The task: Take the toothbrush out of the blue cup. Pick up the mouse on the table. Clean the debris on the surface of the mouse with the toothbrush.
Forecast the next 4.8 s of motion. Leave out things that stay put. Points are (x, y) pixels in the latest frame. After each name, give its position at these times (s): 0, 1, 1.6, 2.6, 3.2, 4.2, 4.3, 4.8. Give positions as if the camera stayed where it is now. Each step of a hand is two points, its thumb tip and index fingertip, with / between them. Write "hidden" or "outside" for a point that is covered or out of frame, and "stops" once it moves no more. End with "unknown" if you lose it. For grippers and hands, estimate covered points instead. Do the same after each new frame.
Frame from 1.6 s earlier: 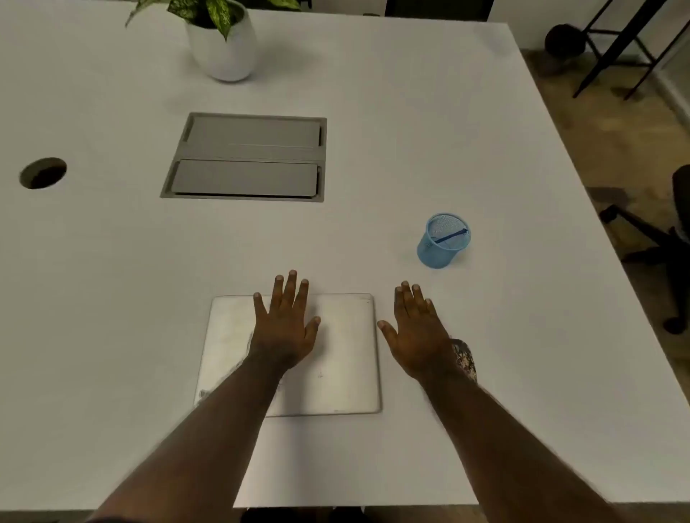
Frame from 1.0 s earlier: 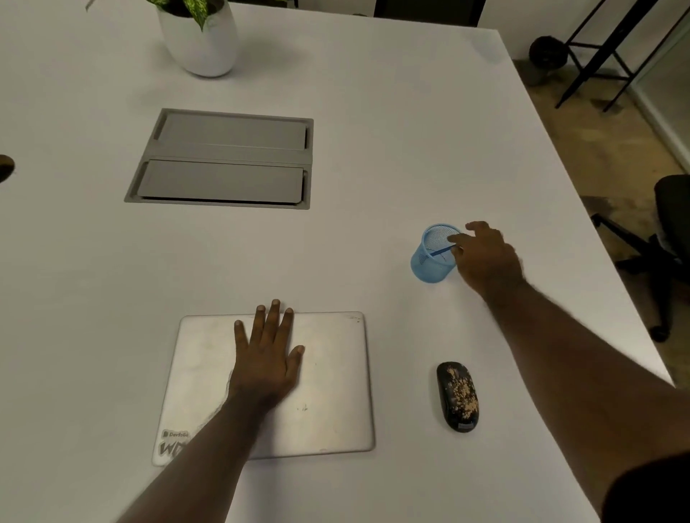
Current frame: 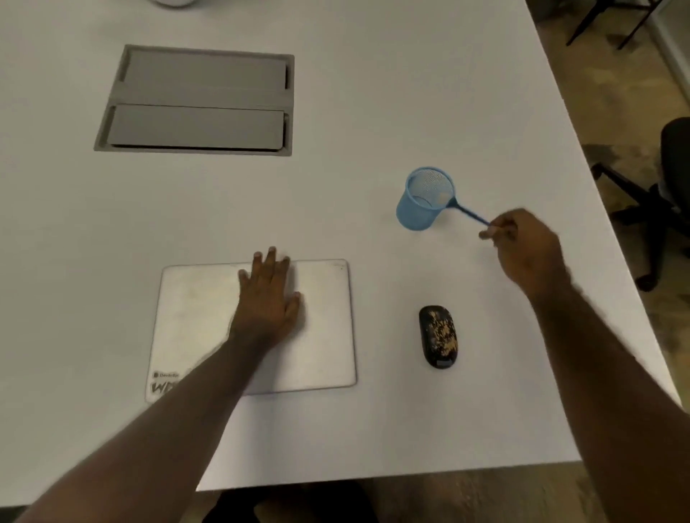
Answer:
small blue brush with white bristles: (471, 215) (471, 312) (553, 412) outside outside outside outside outside
black computer mouse: (438, 336) (445, 341) (493, 441) outside outside outside outside outside
left hand: (296, 293)/(285, 259) (425, 341)/(436, 336) (463, 416)/(487, 415) outside outside outside outside outside
right hand: (497, 229)/(491, 229) (475, 339)/(466, 338) (542, 444)/(534, 446) outside outside outside outside outside

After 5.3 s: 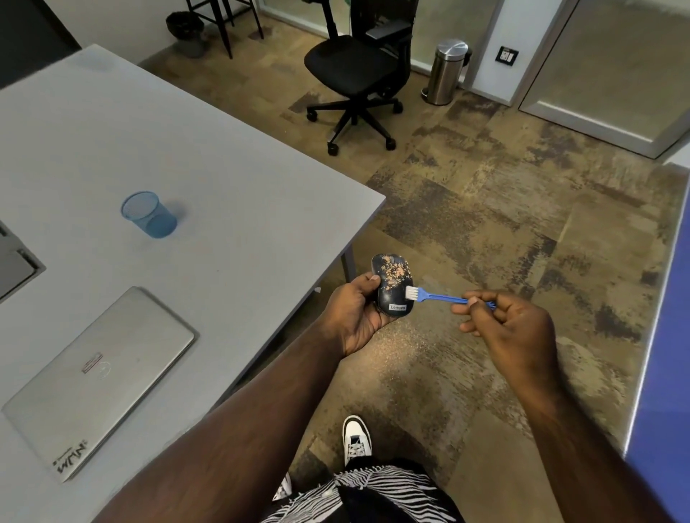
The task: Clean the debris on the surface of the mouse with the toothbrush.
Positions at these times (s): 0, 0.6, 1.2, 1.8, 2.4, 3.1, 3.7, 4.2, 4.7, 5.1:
small blue brush with white bristles: (447, 299) (433, 303) (452, 283) (445, 285) (460, 286) (430, 288) (454, 285) (466, 274) (461, 274) (467, 267)
black computer mouse: (392, 285) (393, 282) (394, 284) (399, 289) (397, 288) (403, 294) (400, 291) (402, 290) stops
left hand: (377, 282)/(393, 277) (379, 282)/(395, 275) (378, 283)/(392, 276) (384, 289)/(400, 280) (381, 287)/(396, 279) (387, 290)/(405, 281) (386, 289)/(404, 278) (387, 290)/(406, 276) stops
right hand: (475, 298)/(465, 296) (456, 303)/(447, 293) (479, 285)/(471, 278) (467, 282)/(459, 279) (479, 282)/(471, 281) (455, 280)/(448, 278) (483, 279)/(475, 277) (488, 270)/(482, 266) (485, 268)/(477, 268) (492, 264)/(484, 263)

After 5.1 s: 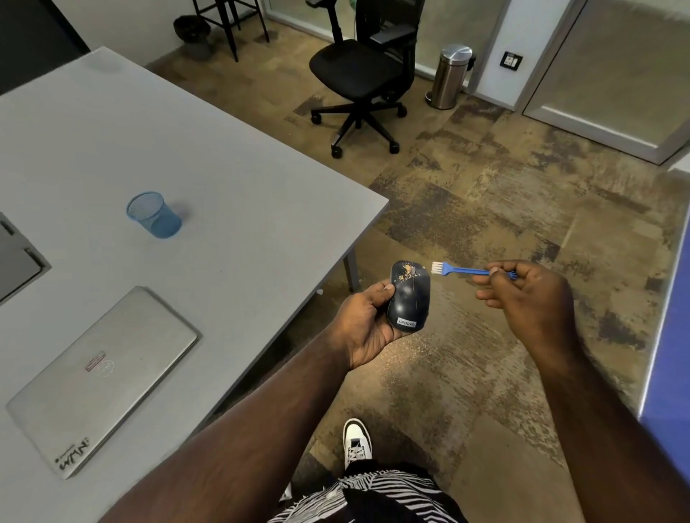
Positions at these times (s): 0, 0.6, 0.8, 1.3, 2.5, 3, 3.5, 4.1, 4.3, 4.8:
small blue brush with white bristles: (470, 271) (468, 264) (458, 274) (454, 262) (454, 270) (453, 275) (470, 266) (459, 272) (450, 281) (452, 281)
right hand: (495, 268)/(487, 267) (491, 260)/(484, 260) (482, 269)/(471, 268) (479, 261)/(467, 255) (479, 260)/(468, 260) (482, 263)/(472, 265) (492, 255)/(480, 256) (486, 257)/(471, 252) (479, 264)/(463, 260) (479, 268)/(465, 265)

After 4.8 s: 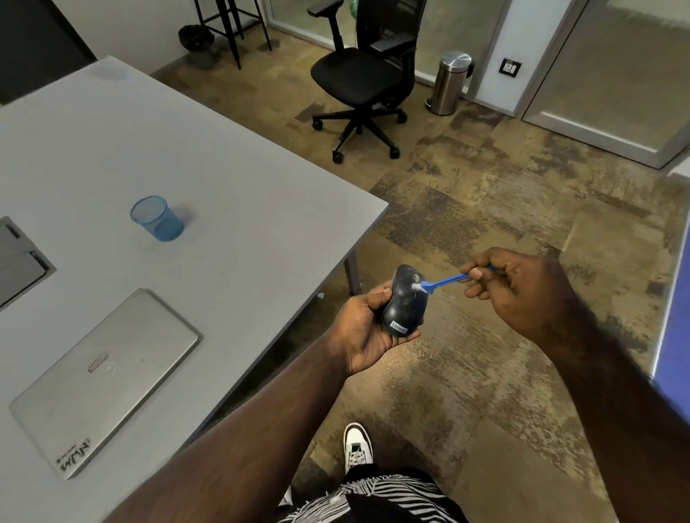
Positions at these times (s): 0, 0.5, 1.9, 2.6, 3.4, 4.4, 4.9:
small blue brush with white bristles: (448, 280) (448, 279) (433, 316) (442, 286) (436, 268) (446, 264) (436, 267)
black computer mouse: (404, 301) (403, 299) (399, 299) (395, 293) (401, 299) (391, 291) (388, 291)
left hand: (393, 296)/(413, 281) (391, 293)/(410, 282) (390, 295)/(404, 278) (380, 289)/(395, 276) (383, 297)/(403, 278) (372, 286)/(396, 274) (373, 285)/(397, 274)
right hand: (475, 268)/(462, 265) (477, 266)/(465, 266) (457, 295)/(445, 298) (474, 277)/(460, 270) (464, 254)/(451, 258) (474, 256)/(460, 252) (470, 253)/(450, 247)

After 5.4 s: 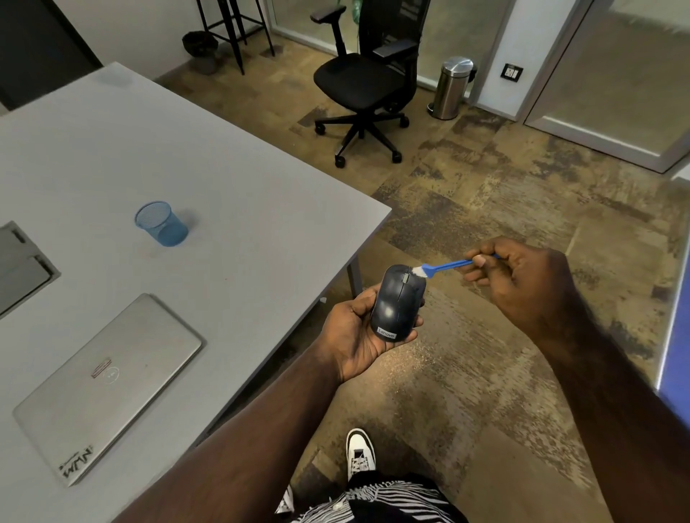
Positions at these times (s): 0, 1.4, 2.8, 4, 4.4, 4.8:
small blue brush with white bristles: (451, 265) (438, 268) (437, 283) (434, 264) (431, 269) (424, 279)
black computer mouse: (398, 303) (384, 296) (382, 288) (390, 296) (395, 297) (389, 296)
left hand: (379, 298)/(405, 287) (371, 291)/(400, 288) (368, 286)/(386, 278) (372, 292)/(392, 281) stops
right hand: (483, 254)/(464, 251) (473, 261)/(457, 256) (471, 277)/(456, 270) (468, 252)/(453, 247) (461, 257)/(447, 255) (456, 262)/(442, 259)

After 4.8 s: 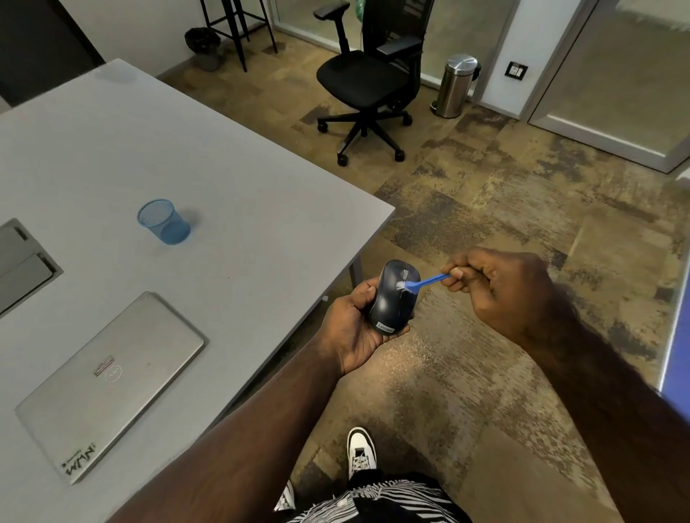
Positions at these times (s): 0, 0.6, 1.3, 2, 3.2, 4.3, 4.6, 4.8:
small blue brush with white bristles: (430, 280) (443, 260) (438, 272) (431, 270) (445, 265) (428, 278) (416, 289) (443, 252)
right hand: (463, 263)/(448, 261) (474, 255)/(460, 249) (475, 263)/(459, 255) (466, 267)/(452, 258) (478, 259)/(464, 252) (465, 278)/(452, 266) (454, 281)/(440, 273) (479, 248)/(465, 239)

